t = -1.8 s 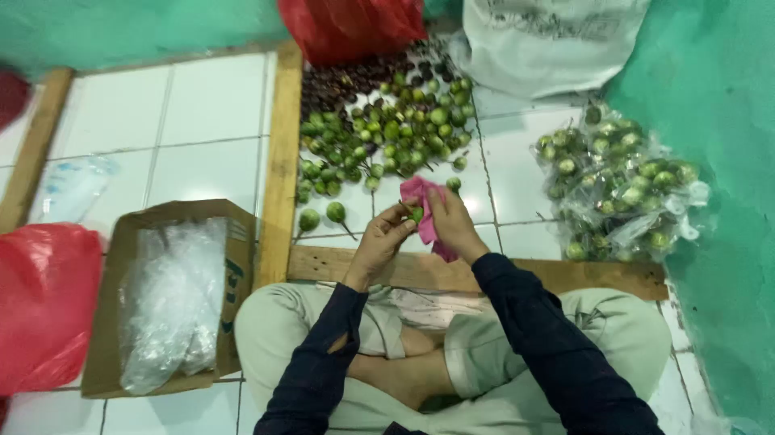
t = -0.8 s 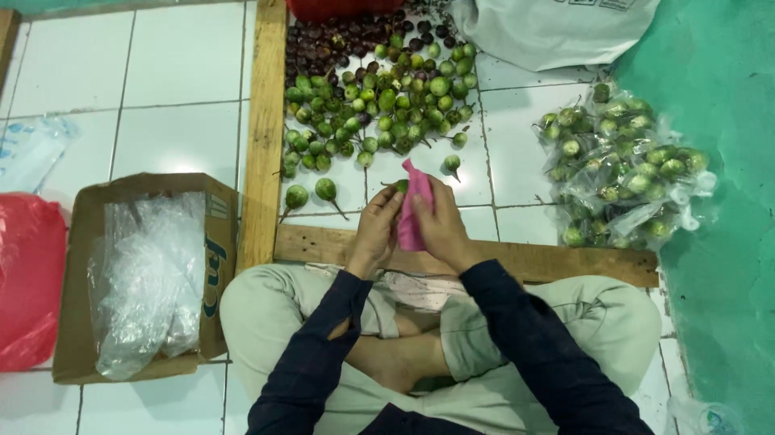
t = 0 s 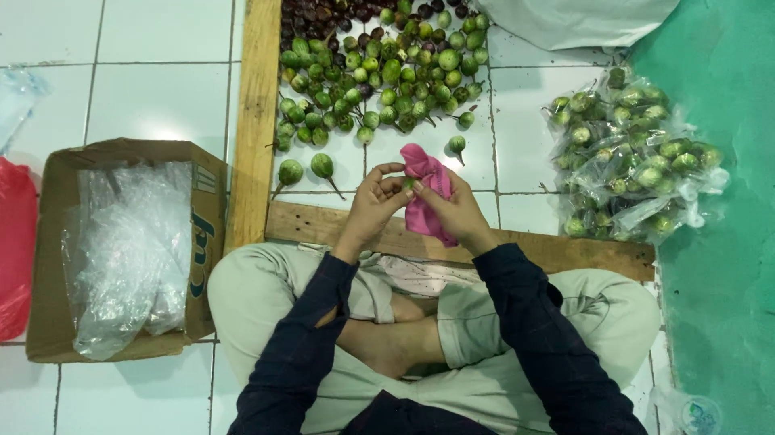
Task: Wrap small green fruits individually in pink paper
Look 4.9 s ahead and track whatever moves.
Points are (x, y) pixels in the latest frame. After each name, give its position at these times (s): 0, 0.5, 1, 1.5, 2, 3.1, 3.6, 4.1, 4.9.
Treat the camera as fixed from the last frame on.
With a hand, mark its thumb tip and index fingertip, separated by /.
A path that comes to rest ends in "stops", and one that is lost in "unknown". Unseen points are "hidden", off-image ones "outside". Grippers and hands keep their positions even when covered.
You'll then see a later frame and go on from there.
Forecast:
pink cloth: (425, 191) (442, 182) (429, 197) (457, 175) (470, 171) (407, 195) (441, 182) (441, 183) (456, 175)
left hand: (416, 194)/(405, 165) (418, 195)/(415, 172) (426, 205)/(422, 187) (407, 188)/(411, 174) (404, 184)/(416, 186) (404, 191)/(411, 182) (405, 187)/(415, 173) (416, 191)/(419, 165) (414, 194)/(412, 160)
right hand: (410, 185)/(412, 174) (437, 163)/(442, 169) (413, 192)/(422, 181) (453, 163)/(454, 164) (463, 156)/(465, 160) (405, 204)/(410, 172) (441, 169)/(432, 163) (448, 159)/(445, 175) (470, 143)/(451, 142)

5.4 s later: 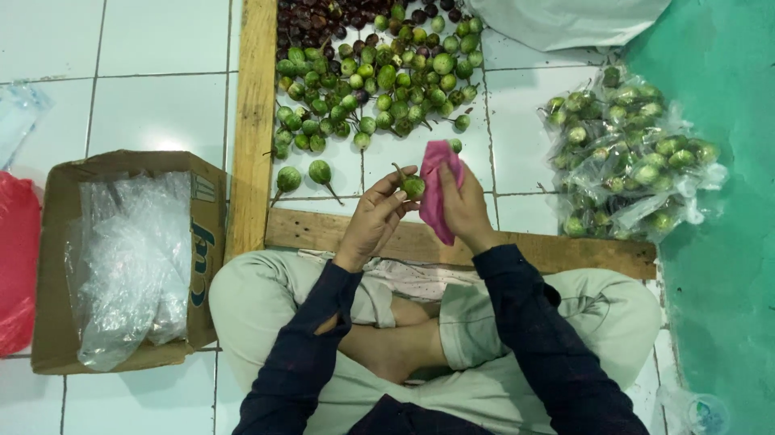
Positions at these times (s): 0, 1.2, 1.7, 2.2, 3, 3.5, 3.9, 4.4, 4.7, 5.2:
pink cloth: (436, 188) (438, 192) (439, 194) (418, 187) (430, 193) (411, 187) (411, 205) (401, 185) (411, 207) (421, 186)
green round fruit with stem: (412, 187) (421, 189) (425, 194) (405, 190) (417, 211) hidden hidden hidden (384, 174) hidden
left hand: (406, 193)/(414, 168) (416, 200)/(418, 175) (421, 204)/(420, 179) (398, 195)/(409, 189) (419, 214)/(412, 177) (410, 196)/(408, 190) (396, 187)/(400, 182) (399, 188)/(397, 184) (382, 182)/(380, 163) (411, 201)/(406, 167)
right hand: (438, 170)/(427, 181) (444, 169)/(444, 173) (433, 175)/(428, 183) (411, 186)/(413, 184) (414, 191)/(420, 190) (406, 195)/(413, 175) (408, 211)/(404, 197) (405, 205)/(410, 170) (405, 214)/(405, 207) (414, 196)/(418, 181)

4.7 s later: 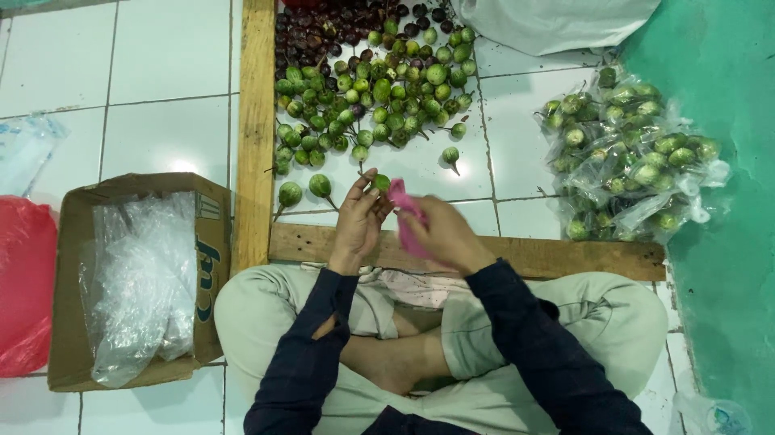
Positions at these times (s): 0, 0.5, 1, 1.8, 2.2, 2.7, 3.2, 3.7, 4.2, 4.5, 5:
pink cloth: (407, 215) (416, 193) (388, 202) (396, 193) (411, 200) (414, 206) (429, 187) (418, 201) (416, 230) (415, 243) (431, 240)
green round fruit with stem: (380, 184) hidden hidden hidden (398, 203) (401, 199) (404, 196) (405, 200) (402, 209) (395, 225) (405, 267)
left hand: (378, 191)/(376, 172) (407, 209)/(400, 176) (407, 208)/(395, 183) (391, 198)/(396, 190) (390, 205)/(400, 199) (401, 212)/(407, 200) (398, 199)/(403, 191) (400, 206)/(408, 193) (393, 210)/(403, 198) (398, 228)/(390, 206) (411, 271)/(406, 253)
right hand: (400, 223)/(402, 215) (409, 204)/(412, 188) (390, 222)/(386, 197) (384, 216)/(396, 174) (407, 190)/(413, 200) (397, 201)/(406, 199) (404, 173)/(416, 173) (413, 190)/(413, 195) (408, 215)/(406, 212) (411, 224)/(410, 235) (429, 224)/(430, 235)

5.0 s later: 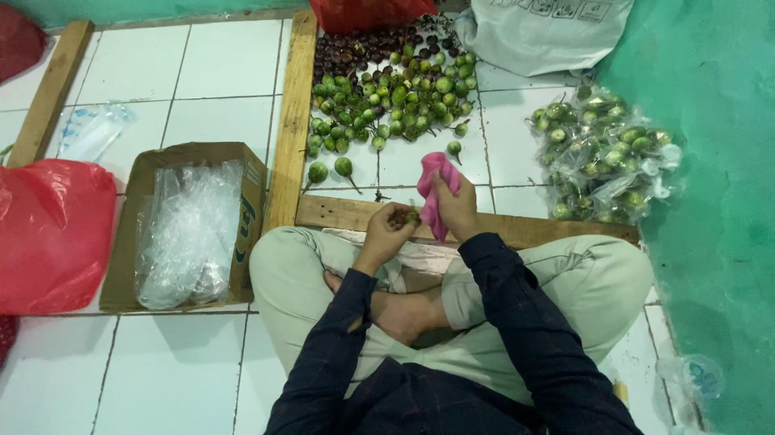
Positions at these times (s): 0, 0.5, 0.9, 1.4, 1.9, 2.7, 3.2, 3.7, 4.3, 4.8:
pink cloth: (435, 187) (418, 222) (447, 178) (479, 129) (527, 112) (483, 118) (431, 147) (431, 168) (438, 161) (419, 174)
green round fruit with stem: (412, 217) (399, 198) (405, 216) (413, 209) stops
pale green round fruit with stem: (383, 130) (383, 130) (383, 130) (383, 130) (383, 130) (388, 123) (401, 142) (418, 168) (409, 175) (412, 176)
left hand: (416, 224)/(413, 210) (396, 198)/(394, 194) (406, 217)/(400, 209) (416, 210)/(400, 203) (418, 151)/(415, 144) (391, 126)/(383, 119) (412, 170)/(414, 163) (420, 168)/(426, 160) (400, 170)/(417, 166) (410, 180)/(411, 188)
right hand: (433, 173)/(434, 185) (412, 206)/(421, 212) (433, 157)/(437, 164) (476, 110)/(469, 117) (561, 92)/(537, 91) (504, 92)/(485, 96) (421, 145)/(430, 146) (412, 180)/(423, 160) (430, 151)/(428, 161) (414, 167)/(418, 178)

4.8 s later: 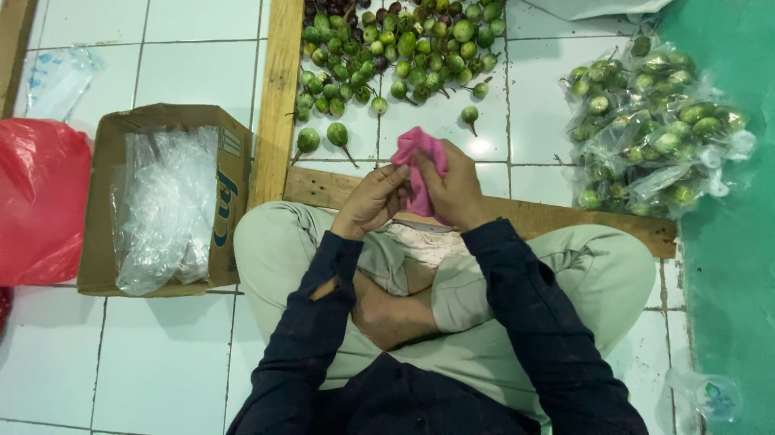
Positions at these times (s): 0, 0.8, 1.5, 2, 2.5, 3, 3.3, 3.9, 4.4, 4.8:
pink cloth: (419, 166) (443, 149) (416, 169) (435, 150) (431, 161) (418, 168) (435, 152) (452, 144) (420, 163) (435, 155)
left hand: (409, 167)/(410, 176) (415, 164)/(420, 161) (412, 174)/(422, 171) (415, 168)/(426, 156) (413, 179)/(424, 161) (415, 176)/(421, 172) (408, 166)/(415, 165) (410, 163)/(426, 167) (415, 174)/(419, 178) (430, 182)/(420, 160)
right hand: (412, 158)/(418, 169) (447, 130)/(445, 130) (408, 165)/(422, 172) (445, 127)/(432, 149) (439, 144)/(436, 164) (422, 165)/(422, 165) (427, 150)/(429, 154) (456, 121)/(447, 136) (421, 164)/(428, 166) (428, 146)/(416, 139)

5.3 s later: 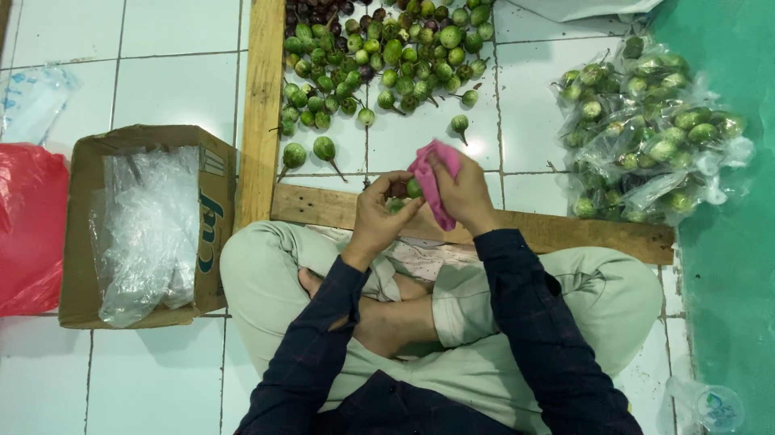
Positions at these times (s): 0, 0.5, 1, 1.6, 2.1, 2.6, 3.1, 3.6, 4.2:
pink cloth: (435, 179) (421, 186) (441, 166) (453, 160) (411, 171) (454, 155) (421, 189) (415, 181) (422, 192)
pale green round fruit with stem: (414, 187) (408, 182) (402, 177) (417, 185) (412, 179) (406, 172) hidden hidden (396, 179)
left hand: (427, 200)/(416, 178) (414, 197)/(412, 177) (388, 174)/(404, 167) (420, 194)/(415, 166) (413, 193)/(408, 174) (411, 187)/(399, 160) (411, 191)/(404, 170) (413, 195)/(400, 161) (407, 186)/(389, 156)
right hand: (423, 157)/(421, 161) (409, 164)/(416, 175) (435, 145)/(431, 158) (458, 140)/(463, 135) (408, 186)/(414, 179) (444, 165)/(452, 127) (410, 199)/(421, 197) (413, 199)/(407, 166) (422, 212)/(421, 205)

